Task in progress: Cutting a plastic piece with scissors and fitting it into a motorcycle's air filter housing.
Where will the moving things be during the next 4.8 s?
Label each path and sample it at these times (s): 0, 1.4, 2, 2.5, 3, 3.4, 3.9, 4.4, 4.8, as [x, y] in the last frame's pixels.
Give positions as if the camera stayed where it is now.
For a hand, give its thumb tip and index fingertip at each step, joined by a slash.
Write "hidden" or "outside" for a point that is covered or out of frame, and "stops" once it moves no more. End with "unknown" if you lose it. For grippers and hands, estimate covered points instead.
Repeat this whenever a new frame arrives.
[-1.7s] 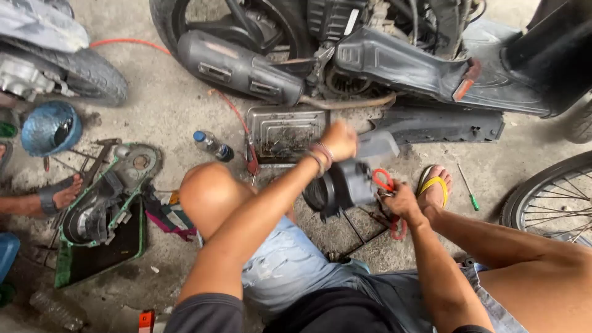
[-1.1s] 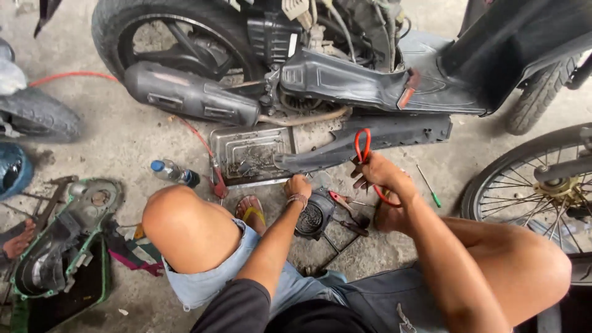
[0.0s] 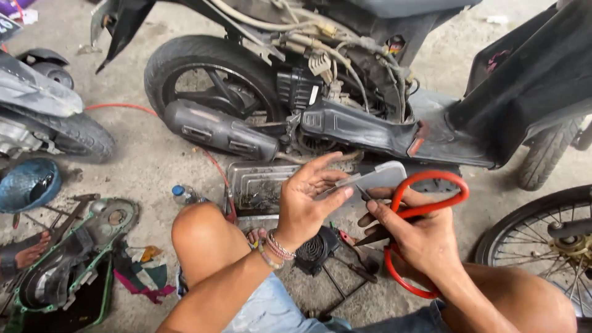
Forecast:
red-handled scissors: [403, 222] [392, 201] [375, 187] [387, 180] [386, 196] [375, 197] [384, 205] [381, 211] [385, 194]
translucent plastic piece: [368, 180] [351, 194] [338, 177] [331, 177] [335, 178] [337, 182] [324, 175] [328, 181] [331, 179]
left hand: [349, 197]/[339, 155] [349, 200]/[334, 163] [323, 188]/[307, 147] [317, 177]/[300, 142] [322, 174]/[307, 145] [332, 186]/[317, 150] [314, 176]/[298, 142] stops
right hand: [373, 210]/[372, 194] [394, 170]/[397, 164] [371, 193]/[373, 178] [384, 178]/[387, 158] [364, 192]/[355, 179] [351, 199]/[336, 187] [346, 193]/[348, 182] [365, 191]/[364, 191] [384, 177]/[380, 172]

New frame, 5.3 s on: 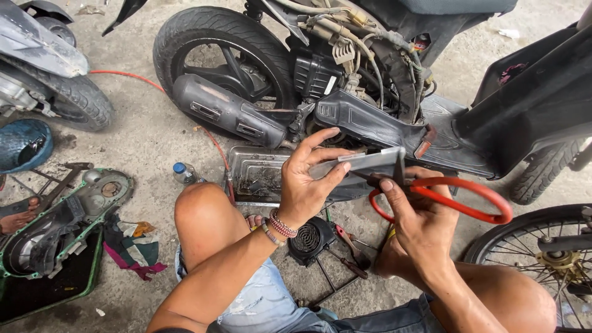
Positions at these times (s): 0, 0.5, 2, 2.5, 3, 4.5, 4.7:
red-handled scissors: [412, 187] [431, 179] [404, 215] [405, 214] [398, 224] [382, 234] [383, 228]
right hand: [386, 186]/[404, 174] [401, 184]/[417, 168] [365, 187]/[366, 178] [366, 187]/[366, 177] [364, 189]/[364, 177] [364, 199]/[359, 173] [359, 190]/[357, 171]

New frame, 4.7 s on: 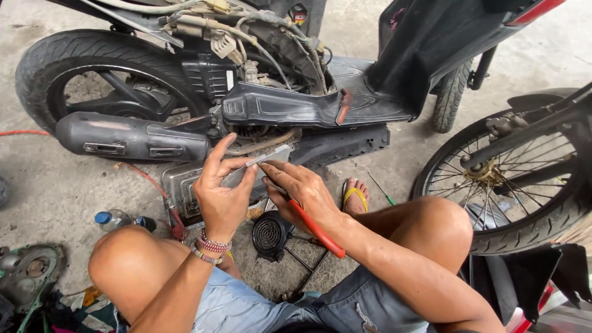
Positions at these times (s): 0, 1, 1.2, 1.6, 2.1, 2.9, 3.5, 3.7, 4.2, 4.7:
red-handled scissors: [301, 213] [302, 185] [301, 183] [293, 213] [303, 171] [306, 167] [302, 187] [304, 167] [293, 204] [296, 196]
translucent plastic piece: [259, 164] [260, 159] [260, 158] [259, 160] [255, 160] [256, 160] [254, 161] [256, 159] [257, 162] [264, 153]
left hand: [252, 170]/[232, 134] [252, 167]/[228, 131] [251, 164]/[225, 131] [251, 166]/[227, 129] [250, 165]/[223, 131] [254, 166]/[226, 129] [251, 166]/[227, 130] [251, 166]/[224, 132] [250, 168]/[230, 128] [258, 163]/[251, 148]
right hand: [266, 185]/[258, 167] [267, 173]/[261, 163] [267, 171]/[260, 162] [268, 175]/[260, 161] [267, 167]/[262, 161] [271, 165]/[265, 158] [268, 176]/[260, 165] [273, 163]/[270, 159] [266, 175]/[258, 161] [268, 177]/[261, 163]

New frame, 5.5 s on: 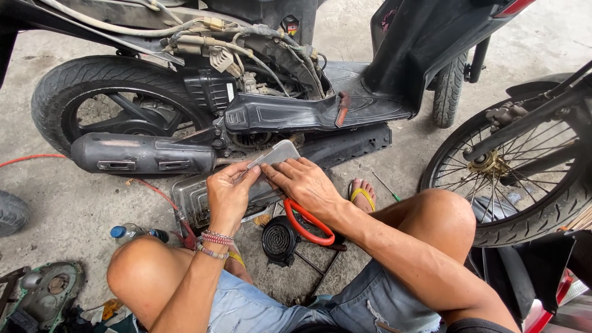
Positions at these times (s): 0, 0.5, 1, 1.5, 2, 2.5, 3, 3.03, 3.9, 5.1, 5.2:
red-handled scissors: [296, 209] [300, 207] [311, 192] [305, 190] [302, 193] [303, 192] [306, 194] [306, 194] [306, 215] [305, 200] [309, 183]
translucent plastic piece: [270, 157] [272, 156] [268, 154] [277, 151] [276, 152] [274, 151] stops
left hand: [257, 169]/[256, 164] [261, 168]/[256, 159] [261, 165]/[251, 156] [269, 171]/[257, 158] [265, 171]/[257, 161] [259, 167]/[257, 160] stops

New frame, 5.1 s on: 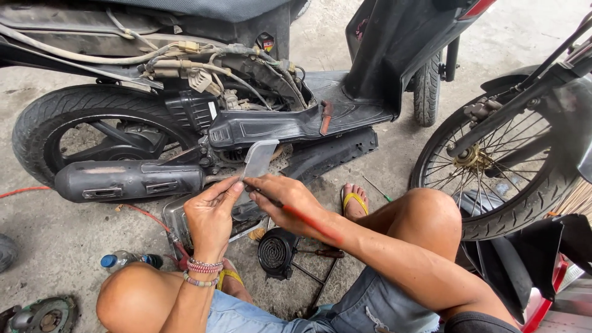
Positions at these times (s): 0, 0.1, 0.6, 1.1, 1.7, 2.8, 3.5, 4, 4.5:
red-handled scissors: [289, 211] [291, 193] [293, 220] [289, 190] [291, 199] [298, 183] [303, 197] [304, 217] [294, 197]
translucent plastic piece: [257, 163] [256, 161] [258, 163] [255, 159] [257, 160] [234, 200] [235, 217] [227, 220] [241, 227]
left hand: [241, 185]/[236, 179] [241, 184]/[236, 177] [242, 187]/[237, 179] [242, 184]/[236, 176] [244, 185]/[241, 178] [232, 198]/[229, 186] [235, 207]/[229, 199] [229, 211]/[225, 201] [238, 209]/[236, 202]
right hand: [251, 197]/[243, 182] [251, 188]/[245, 176] [255, 196]/[249, 185] [250, 188]/[245, 177] [252, 195]/[249, 182] [256, 188]/[255, 185] [259, 216]/[255, 207] [256, 216]/[249, 211] [258, 204]/[258, 206]

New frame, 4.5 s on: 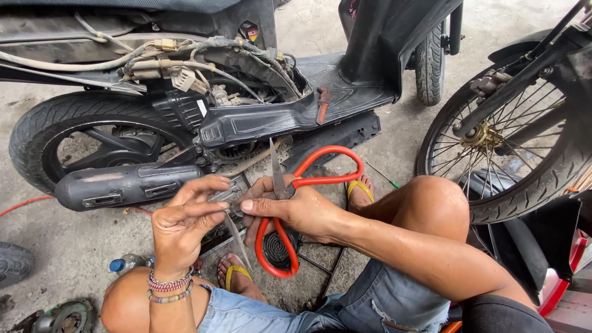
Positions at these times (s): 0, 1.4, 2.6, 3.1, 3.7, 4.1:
red-handled scissors: [287, 194] [294, 235] [294, 195] [292, 218] [314, 183] [295, 216]
translucent plastic piece: [233, 229] [236, 210] [232, 221] [243, 171] [236, 178] [239, 206]
left hand: [229, 211]/[226, 204] [233, 211]/[238, 192] [225, 204]/[221, 192] [243, 202]/[239, 189] [219, 192]/[235, 183] [236, 187]/[237, 176]
right hand: [249, 205]/[250, 206] [266, 223]/[246, 208] [248, 205]/[246, 197] [255, 206]/[248, 204] [257, 203]/[253, 188] [252, 208]/[238, 206]

